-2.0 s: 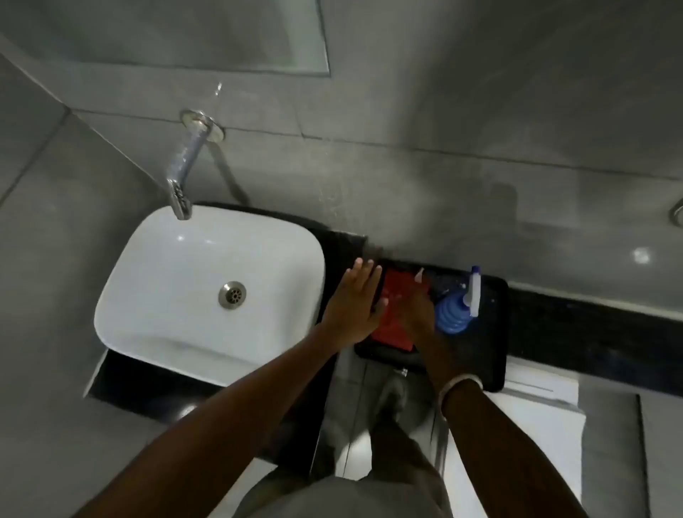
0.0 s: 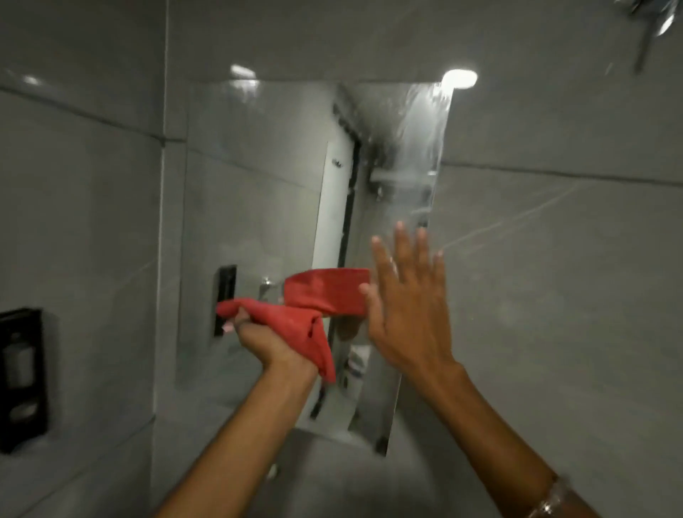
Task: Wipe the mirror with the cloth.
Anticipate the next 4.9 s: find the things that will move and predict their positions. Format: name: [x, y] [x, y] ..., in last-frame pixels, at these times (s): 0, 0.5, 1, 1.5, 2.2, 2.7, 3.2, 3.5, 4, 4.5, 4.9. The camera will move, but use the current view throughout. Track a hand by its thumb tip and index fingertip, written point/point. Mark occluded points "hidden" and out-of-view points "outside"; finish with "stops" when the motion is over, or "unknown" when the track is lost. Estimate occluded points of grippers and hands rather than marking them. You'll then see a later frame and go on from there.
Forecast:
red cloth: [286, 328] [341, 132] [384, 201] [382, 121] [367, 374] [359, 397] [410, 134] [395, 131] [241, 127] [211, 202] [211, 289]
left hand: [251, 300]/[282, 284] [357, 103]/[334, 70] [412, 220]/[429, 168] [419, 126]/[419, 71] [386, 408]/[413, 380] [372, 421]/[403, 403] [443, 153]/[454, 96] [423, 130]/[416, 76] [258, 103]/[235, 75] [218, 184]/[190, 164] [218, 275]/[200, 250]
right hand: [367, 285]/[384, 235] [446, 209]/[469, 165] [461, 207]/[486, 168] [458, 206]/[487, 165] [449, 292]/[469, 253] [450, 294]/[470, 254] [458, 170]/[490, 125] [446, 181]/[470, 139] [441, 193]/[469, 150] [439, 198]/[468, 153] [428, 272]/[451, 231]

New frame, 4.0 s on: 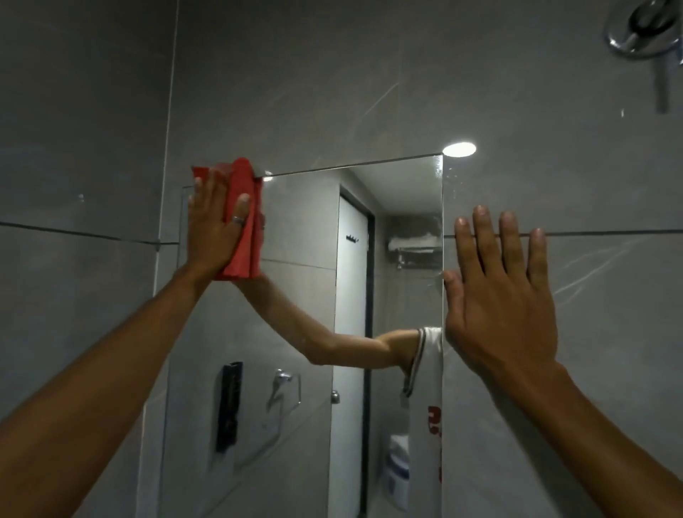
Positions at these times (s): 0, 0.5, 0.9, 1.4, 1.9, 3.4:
red cloth: [229, 220] [200, 300] [197, 404] [203, 512] outside outside
left hand: [243, 196]/[223, 173] [205, 281]/[180, 263] [204, 385]/[187, 356] [216, 490]/[192, 478] outside/[409, 500] outside
right hand: [452, 269]/[477, 215] [450, 274]/[476, 219] [455, 370]/[474, 314] [463, 456]/[474, 404] [465, 459]/[477, 405] [500, 372]/[510, 327]

